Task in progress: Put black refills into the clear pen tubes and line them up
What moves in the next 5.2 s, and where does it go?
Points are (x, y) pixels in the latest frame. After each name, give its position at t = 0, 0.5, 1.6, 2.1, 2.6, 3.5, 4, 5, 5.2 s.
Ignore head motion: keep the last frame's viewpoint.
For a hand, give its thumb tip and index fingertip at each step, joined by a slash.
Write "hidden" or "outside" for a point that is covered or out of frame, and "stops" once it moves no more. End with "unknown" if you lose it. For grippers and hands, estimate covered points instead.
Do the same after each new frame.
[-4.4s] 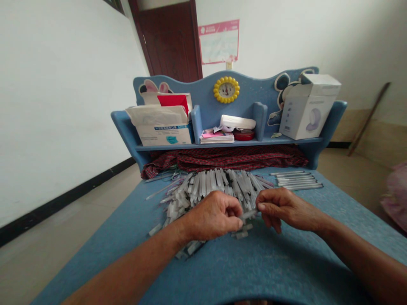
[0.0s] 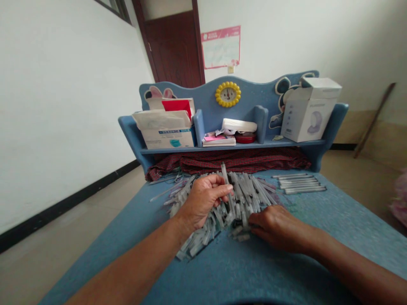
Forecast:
clear pen tube with black refill: (228, 186) (226, 187) hidden (235, 185) (272, 179) (296, 191) (293, 194) (307, 191) (307, 191)
clear pen cap: hidden (247, 214) (253, 198) (253, 197) (253, 216) hidden hidden hidden hidden
left hand: (234, 187)/(230, 189) (231, 183)/(228, 184) (233, 187)/(230, 187) (236, 189)/(231, 189) (239, 187)/(234, 194) (234, 189)/(231, 198) (232, 190)/(230, 196) (211, 185)/(213, 188) (211, 186)/(214, 185)
right hand: (257, 229)/(259, 233) (251, 221)/(253, 227) (255, 200)/(254, 207) (257, 196)/(257, 204) (254, 205)/(253, 213) (305, 188)/(300, 192) (300, 190)/(295, 192) (255, 212)/(262, 219) (256, 212)/(263, 219)

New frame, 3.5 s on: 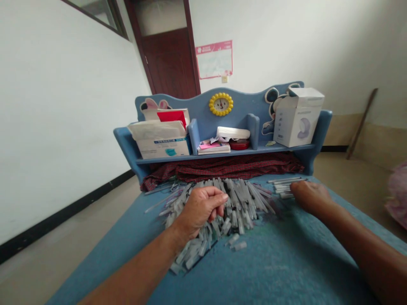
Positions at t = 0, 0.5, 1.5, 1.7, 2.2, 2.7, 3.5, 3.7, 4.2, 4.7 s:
clear pen tube: hidden hidden hidden hidden hidden hidden (222, 177) (229, 182) (231, 184) (232, 187)
thin black refill: hidden hidden hidden hidden hidden hidden hidden hidden (259, 186) (283, 167)
left hand: (230, 197)/(226, 206) (228, 198)/(226, 204) (207, 194)/(209, 196) (208, 194)/(211, 193) (219, 201)/(216, 200) (210, 198)/(210, 197) (211, 185)/(210, 181) (217, 190)/(218, 187) (219, 192)/(218, 189) (221, 192)/(219, 189)
right hand: (301, 192)/(296, 196) (295, 194)/(291, 196) (252, 219)/(260, 226) (253, 219)/(260, 226) (252, 218)/(260, 226) (254, 213)/(261, 220) unknown

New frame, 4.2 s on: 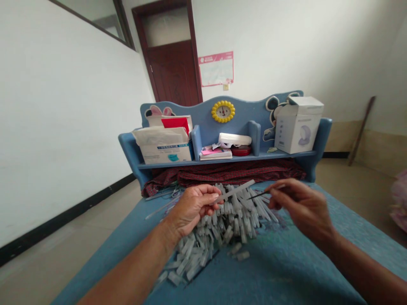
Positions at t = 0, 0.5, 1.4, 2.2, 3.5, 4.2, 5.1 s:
clear pen tube: (234, 191) (235, 193) (246, 200) (250, 228) (240, 208) (242, 215) (255, 224)
thin black refill: (262, 193) (286, 174) (274, 184) (254, 221) (240, 208) (242, 215) (255, 224)
left hand: (221, 199)/(221, 195) (224, 198)/(222, 196) (232, 206)/(231, 204) (256, 238)/(252, 236) (245, 218)/(241, 211) (245, 224)/(244, 218) (249, 238)/(248, 233)
right hand: (271, 193)/(270, 193) (296, 170)/(298, 172) (286, 177)/(287, 178) (265, 199)/(259, 192) (265, 225)/(265, 227) (270, 220)/(268, 226) (275, 215)/(272, 216)

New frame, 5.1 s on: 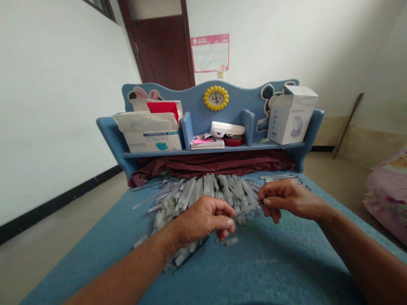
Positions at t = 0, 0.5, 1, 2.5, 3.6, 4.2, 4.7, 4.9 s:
right hand: (263, 203)/(260, 204) (260, 211)/(260, 213) (258, 210)/(259, 214) (255, 205)/(267, 221) (255, 200)/(263, 215) (254, 199)/(261, 214) (255, 205)/(257, 211) (254, 207)/(262, 215)

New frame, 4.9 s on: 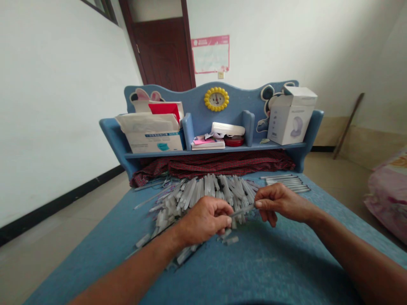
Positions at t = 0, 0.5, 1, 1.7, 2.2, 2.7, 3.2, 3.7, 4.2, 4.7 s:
clear pen tube: (240, 211) (240, 205) (239, 205) (219, 190) (216, 191) (217, 194) (217, 194) (218, 196) (219, 196) (229, 211)
thin black refill: (240, 211) (240, 205) (239, 205) (219, 190) (216, 191) (217, 194) (217, 194) (218, 196) (219, 196) (229, 211)
clear pen cap: hidden hidden hidden (229, 236) (237, 219) (237, 216) (238, 206) (239, 205) (240, 203) (242, 234)
left hand: (232, 223)/(235, 224) (228, 213)/(231, 215) (226, 212)/(226, 216) (226, 197)/(222, 200) (223, 193)/(219, 194) (225, 195)/(221, 195) (223, 197)/(221, 195) (225, 197)/(223, 198) (227, 197)/(224, 198) (233, 199)/(226, 211)
right hand: (254, 206)/(262, 214) (253, 202)/(263, 213) (251, 200)/(259, 216) (239, 241)/(245, 246) (236, 223)/(240, 230) (237, 218)/(239, 224) (238, 207)/(238, 209) (241, 207)/(240, 211) (242, 206)/(241, 211) (245, 215)/(233, 211)

